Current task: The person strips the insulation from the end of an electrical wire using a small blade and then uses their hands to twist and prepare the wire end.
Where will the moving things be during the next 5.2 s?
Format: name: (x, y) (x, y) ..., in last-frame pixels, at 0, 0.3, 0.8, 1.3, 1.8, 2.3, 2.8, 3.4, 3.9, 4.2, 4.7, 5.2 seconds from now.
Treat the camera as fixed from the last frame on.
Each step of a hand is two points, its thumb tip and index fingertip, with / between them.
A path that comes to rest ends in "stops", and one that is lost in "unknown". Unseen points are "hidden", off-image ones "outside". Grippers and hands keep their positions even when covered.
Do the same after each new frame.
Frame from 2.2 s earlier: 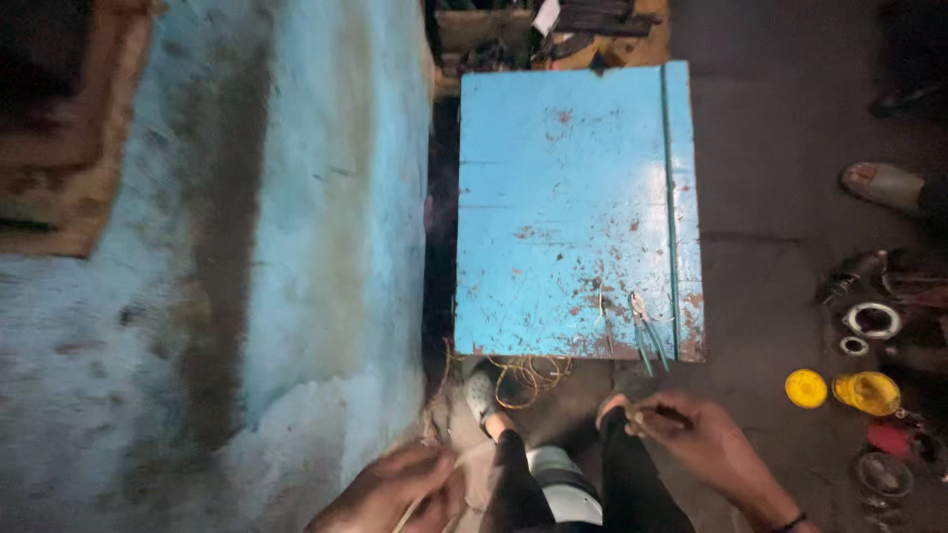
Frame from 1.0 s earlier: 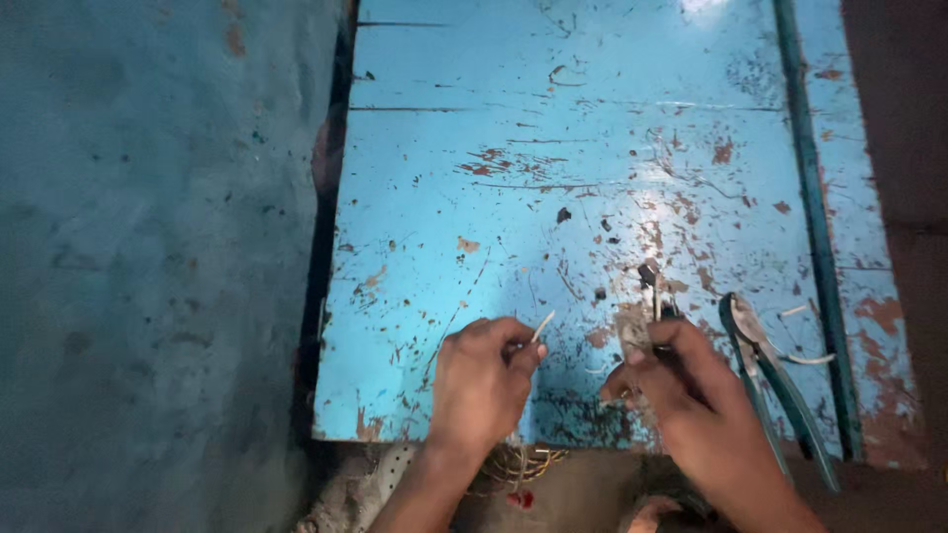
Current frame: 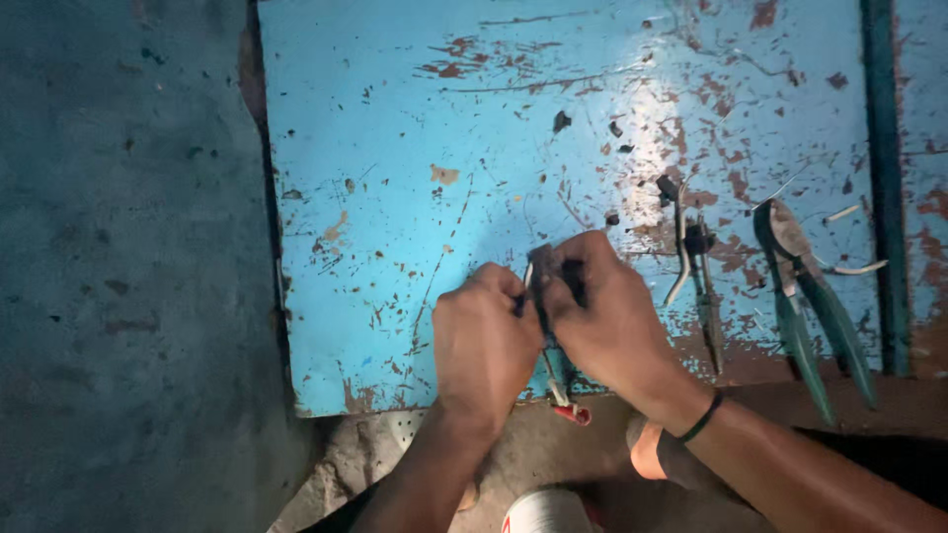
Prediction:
white insulated wire: (533, 296) (524, 284) (626, 324) (802, 466) outside outside outside outside outside outside outside outside
small flat metal blade: (542, 278) (568, 281) (665, 326) (879, 518) outside outside outside outside outside outside outside outside
left hand: (527, 293)/(516, 298) (529, 296)/(510, 286) (610, 330)/(633, 319) (782, 476)/(809, 453) outside outside outside outside outside outside outside outside
right hand: (555, 284)/(564, 263) (570, 280)/(568, 261) (659, 349)/(684, 320) (858, 528)/(890, 532) outside outside outside outside outside outside outside outside

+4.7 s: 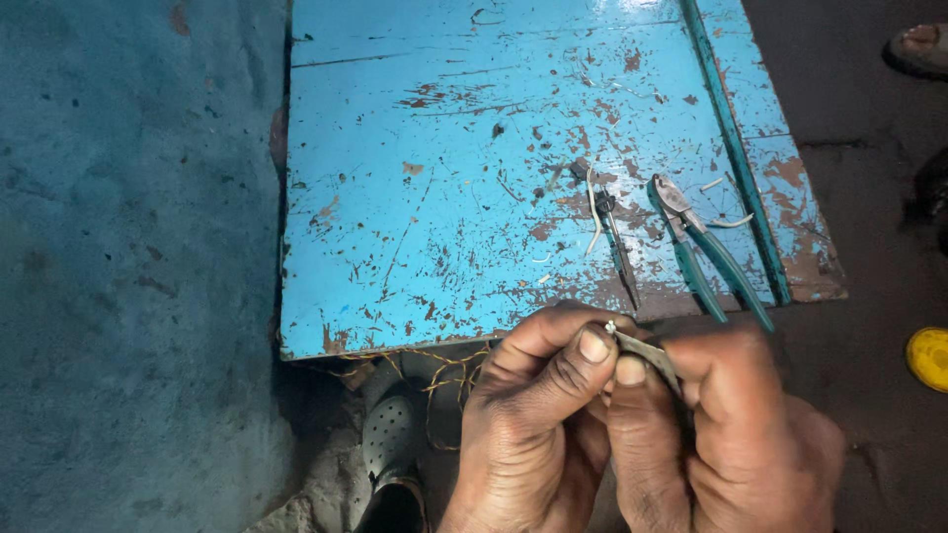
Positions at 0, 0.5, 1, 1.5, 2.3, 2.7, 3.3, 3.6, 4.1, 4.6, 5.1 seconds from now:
white insulated wire: (610, 330) (606, 329) (602, 323) (593, 336) (601, 322) (606, 315) (607, 315) (601, 320) (570, 298) (562, 323) (474, 299)
small flat metal blade: (650, 357) (645, 358) (631, 366) (649, 359) (640, 344) (646, 336) (645, 336) (641, 331) (654, 295) (638, 280) (539, 273)
left hand: (594, 338)/(607, 329) (592, 335)/(606, 329) (586, 325)/(599, 321) (571, 325)/(593, 322) (581, 321)/(597, 314) (596, 329)/(606, 313) (604, 339)/(613, 315) (590, 333)/(607, 309) (564, 320)/(563, 313) (539, 343)/(536, 333) (463, 303)/(458, 305)
right hand: (629, 364)/(649, 370) (620, 365)/(643, 370) (602, 365)/(623, 374) (637, 354)/(650, 361) (629, 346)/(653, 359) (624, 352)/(641, 366) (625, 345)/(641, 359) (630, 350)/(629, 351) (626, 333)/(614, 316) (596, 305)/(597, 326) (544, 288)/(545, 283)

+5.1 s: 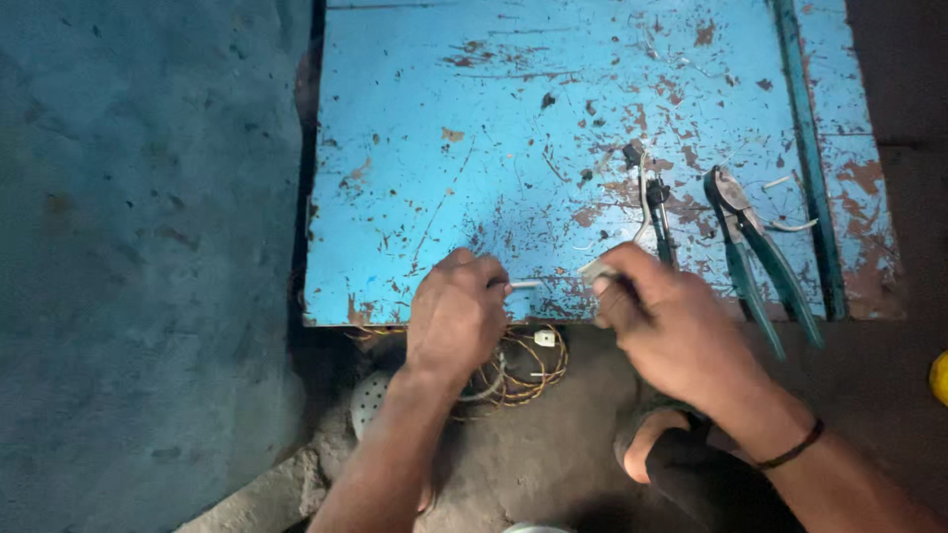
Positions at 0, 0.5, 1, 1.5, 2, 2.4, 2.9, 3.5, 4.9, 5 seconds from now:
white insulated wire: (518, 284) (499, 262) (502, 266) (500, 271) (511, 273) stops
small flat metal blade: (598, 271) (531, 249) (528, 267) stops
left hand: (506, 288)/(499, 288) (488, 262)/(488, 255) (490, 277)/(480, 271) (490, 282)/(480, 273) (501, 278)/(501, 273) (501, 279)/(501, 277) (501, 282)/(503, 277) (503, 286)/(501, 282) (500, 278)/(504, 277) (501, 276)/(503, 277)
right hand: (601, 289)/(602, 282) (534, 258)/(536, 245) (538, 277)/(533, 262) (534, 283)/(533, 269) (535, 285)/(533, 270) (534, 283)/(534, 270) (536, 282)/(537, 270) stops

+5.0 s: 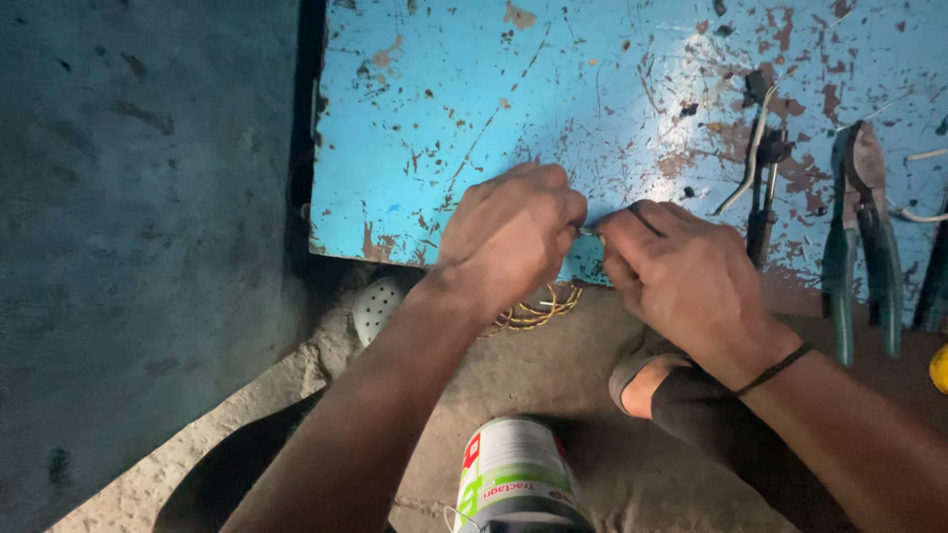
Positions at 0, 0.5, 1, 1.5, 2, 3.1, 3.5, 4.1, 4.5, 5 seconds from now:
white insulated wire: (584, 230) (582, 231) (583, 232) (581, 232) (587, 230) (574, 176) (665, 229) (731, 298) (767, 321) (788, 334)
small flat metal blade: (595, 230) (594, 231) (597, 230) (596, 231) hidden hidden (722, 226) (798, 292) (848, 319) (880, 340)
left hand: (564, 230)/(566, 230) (565, 234)/(568, 227) (569, 235)/(568, 227) (566, 232)/(568, 227) (560, 228)/(572, 226) (572, 193)/(566, 167) (653, 250)/(656, 241) (719, 323)/(719, 309) (751, 347)/(758, 337) (770, 359)/(779, 360)
right hand: (611, 252)/(616, 239) (611, 255)/(615, 240) (615, 259)/(620, 245) (616, 259)/(618, 246) (618, 259)/(624, 246) (637, 261)/(639, 244) (694, 252)/(675, 223) (757, 312)/(737, 296) (787, 333)/(763, 315) (820, 349)/(796, 340)

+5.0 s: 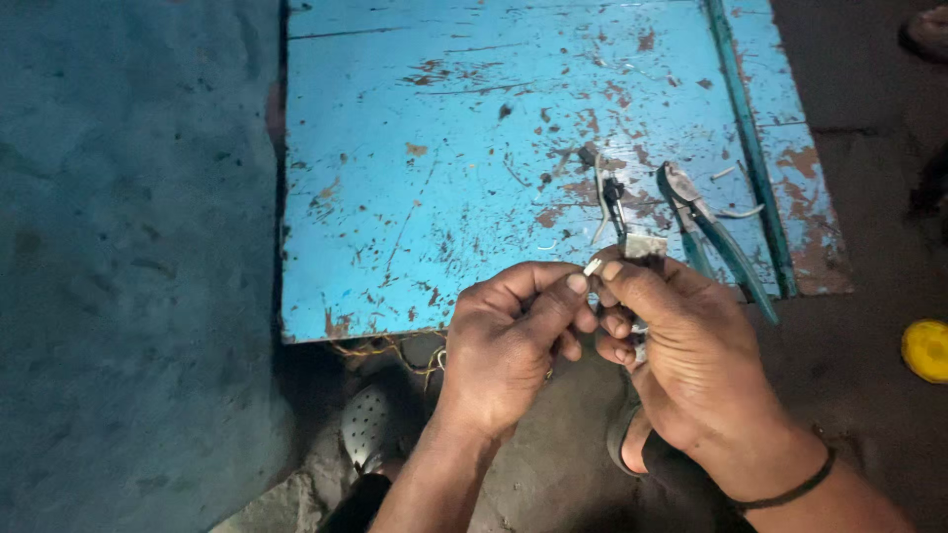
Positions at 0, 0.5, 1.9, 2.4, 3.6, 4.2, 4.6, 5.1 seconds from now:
white insulated wire: (591, 268) (604, 272) (560, 253) (552, 248) (563, 237) (571, 242) stops
small flat metal blade: (644, 252) (657, 254) (594, 264) (581, 273) (588, 246) (597, 250) stops
left hand: (580, 282)/(597, 289) (591, 290)/(601, 288) (549, 265)/(558, 258) (538, 258)/(549, 261) (556, 253)/(571, 248) (565, 257)/(576, 249) stops
right hand: (616, 272)/(606, 276) (623, 281)/(620, 283) (598, 280)/(602, 273) (578, 301)/(598, 266) (581, 262)/(605, 258) (590, 266)/(595, 269) (584, 269)/(598, 273) (579, 270)/(603, 279)

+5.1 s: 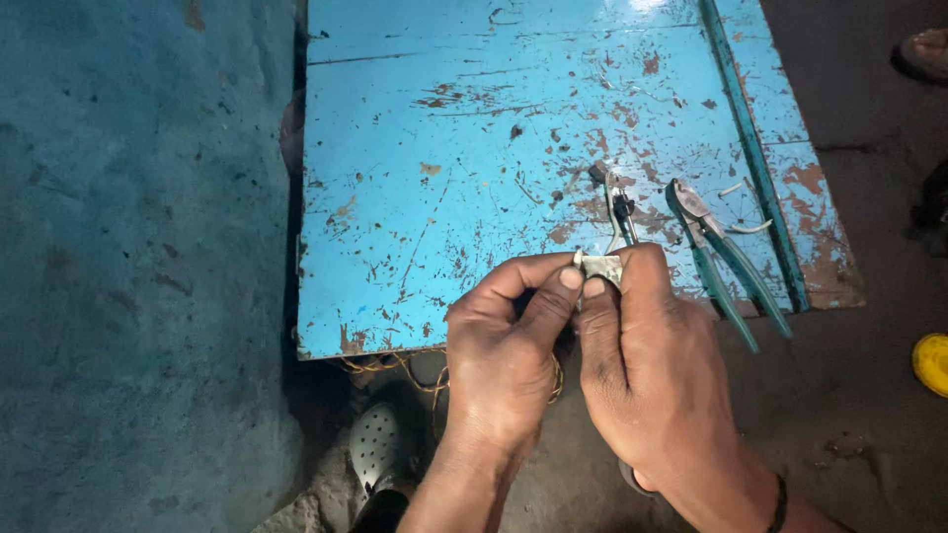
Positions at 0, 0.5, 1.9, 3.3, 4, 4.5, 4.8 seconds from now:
white insulated wire: (578, 261) (566, 265) (571, 262) (552, 285) (554, 285) (544, 263) (538, 266)
small flat metal blade: (601, 269) (588, 275) (594, 274) (581, 268) (582, 268) (562, 271) (554, 276)
left hand: (574, 276)/(585, 269) (563, 278)/(569, 271) (556, 267)/(575, 275) (539, 259)/(558, 262) (544, 261)/(563, 264) (532, 264)/(545, 264) (524, 269)/(537, 266)
right hand: (587, 286)/(610, 295) (570, 292)/(604, 288) (575, 291)/(602, 302) (566, 287)/(597, 291) (565, 287)/(598, 290) (545, 289)/(579, 289) (536, 292)/(568, 290)

